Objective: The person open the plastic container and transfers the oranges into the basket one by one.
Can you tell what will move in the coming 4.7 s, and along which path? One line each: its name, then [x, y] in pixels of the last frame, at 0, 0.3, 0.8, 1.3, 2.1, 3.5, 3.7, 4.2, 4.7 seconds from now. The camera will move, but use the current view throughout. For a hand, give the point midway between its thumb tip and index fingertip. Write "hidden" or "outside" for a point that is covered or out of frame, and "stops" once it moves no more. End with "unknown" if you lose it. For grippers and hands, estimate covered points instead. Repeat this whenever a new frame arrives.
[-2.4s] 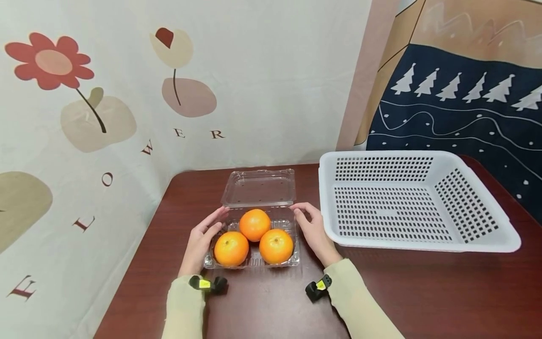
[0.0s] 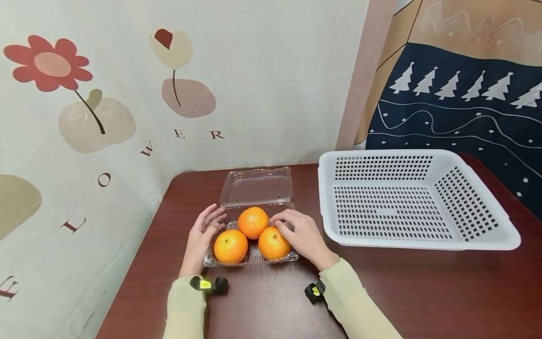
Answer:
right hand: [266, 223] [265, 225] [264, 229] [264, 229] [259, 231] [254, 243] stops

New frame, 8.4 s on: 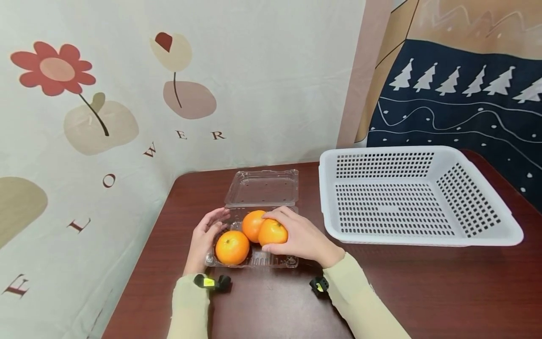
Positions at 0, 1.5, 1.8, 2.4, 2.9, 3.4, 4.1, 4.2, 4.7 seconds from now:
orange: [274, 235] [273, 232] [279, 228] [297, 224] [304, 218] [315, 208] [333, 200] [335, 199] [340, 188]
right hand: [255, 235] [255, 230] [259, 226] [277, 220] [284, 215] [293, 196] [311, 189] [313, 189] [319, 181]

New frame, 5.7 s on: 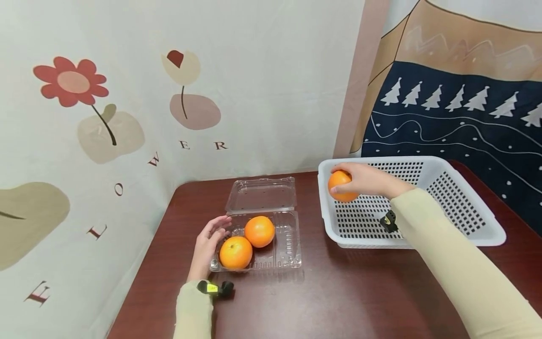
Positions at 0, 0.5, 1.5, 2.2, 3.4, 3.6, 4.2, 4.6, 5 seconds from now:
orange: [344, 186] [348, 184] [347, 186] [350, 189] [377, 189] [379, 190] [393, 190] [399, 190] [402, 191]
right hand: [324, 181] [329, 180] [329, 183] [333, 185] [361, 185] [363, 185] [376, 184] [383, 185] [386, 187]

